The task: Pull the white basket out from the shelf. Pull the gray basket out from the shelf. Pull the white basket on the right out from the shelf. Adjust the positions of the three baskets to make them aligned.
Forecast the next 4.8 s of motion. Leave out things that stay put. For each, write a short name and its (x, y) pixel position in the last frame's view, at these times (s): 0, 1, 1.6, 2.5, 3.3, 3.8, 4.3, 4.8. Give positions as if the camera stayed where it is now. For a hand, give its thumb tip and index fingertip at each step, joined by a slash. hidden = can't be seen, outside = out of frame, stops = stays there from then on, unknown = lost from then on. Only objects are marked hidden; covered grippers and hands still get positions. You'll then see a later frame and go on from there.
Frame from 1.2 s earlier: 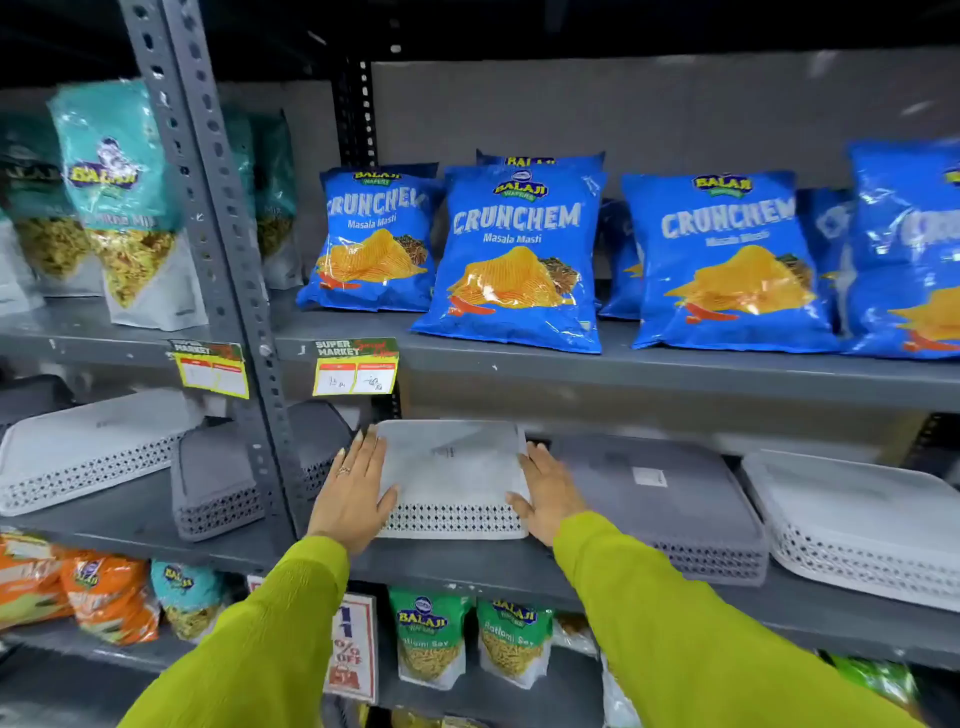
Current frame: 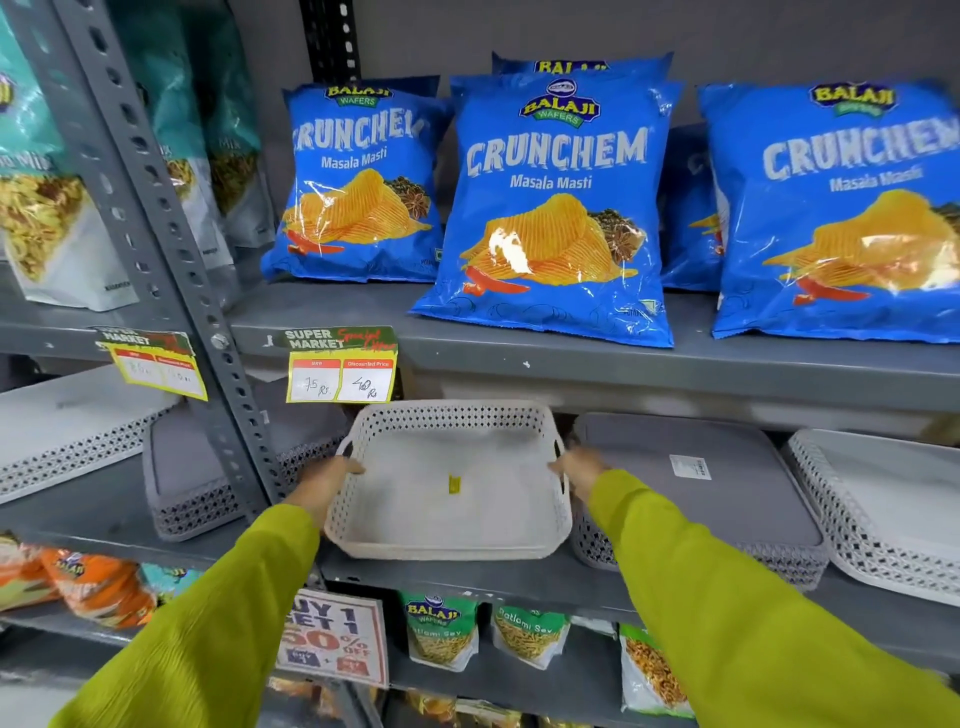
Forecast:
white perforated plastic basket: (450, 483) (411, 485) stops
gray perforated plastic basket: (698, 495) (694, 499) (701, 491) (725, 532) (725, 532) (725, 532) (725, 535) (707, 511)
white perforated plastic basket: (897, 510) (897, 510) (897, 510) (891, 517) (899, 525) (923, 538) (945, 553) (948, 548)
left hand: (368, 466)/(357, 474) (638, 428)/(585, 458) (612, 459)/(599, 476) (907, 496)/(890, 489) (919, 490)/(866, 487) (738, 473)/(716, 453) (600, 549)/(569, 557) (588, 533)/(567, 534)
right hand: (545, 470)/(551, 468) (758, 520)/(776, 523) (811, 476)/(794, 477) outside outside (935, 516)/(932, 510) (851, 580)/(875, 591) (846, 560)/(852, 565)

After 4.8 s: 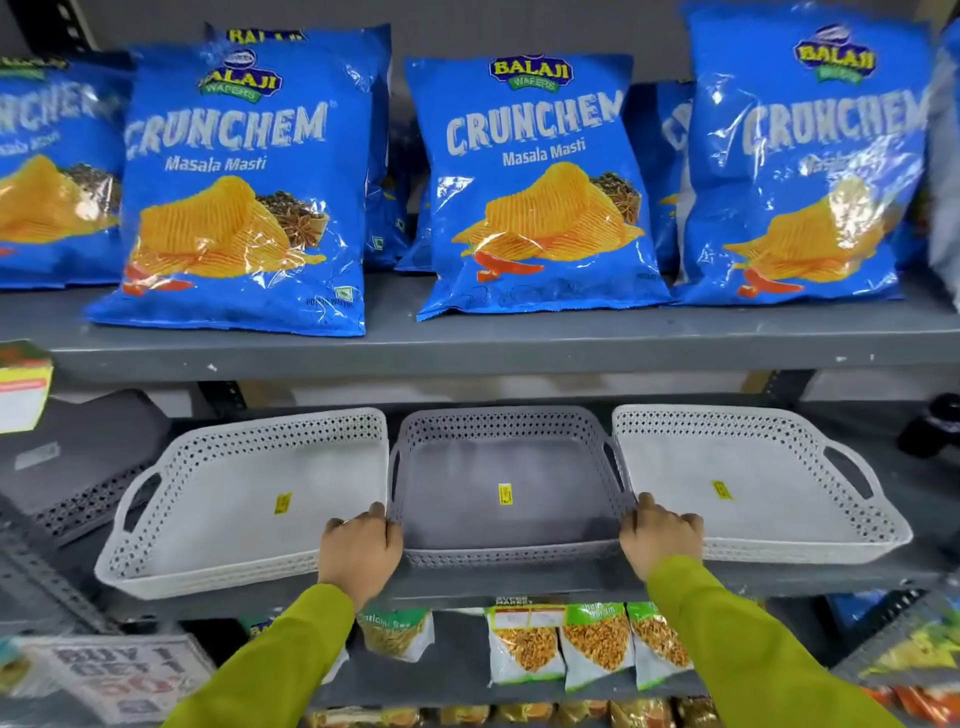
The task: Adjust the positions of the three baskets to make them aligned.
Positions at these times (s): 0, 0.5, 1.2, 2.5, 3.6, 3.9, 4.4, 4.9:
white perforated plastic basket: (258, 500) (272, 472) (259, 489) (257, 493) stops
gray perforated plastic basket: (506, 485) (500, 448) (500, 487) (502, 497) (497, 503) stops
white perforated plastic basket: (746, 482) (710, 441) (739, 483) (747, 495) stops
left hand: (391, 524)/(380, 527) (397, 474)/(384, 482) (387, 528)/(368, 534) (383, 534)/(366, 539) (384, 542)/(361, 546) stops
right hand: (634, 510)/(644, 513) (610, 468)/(625, 470) (627, 519)/(645, 519) (626, 529)/(645, 513) (627, 535)/(653, 500) stops

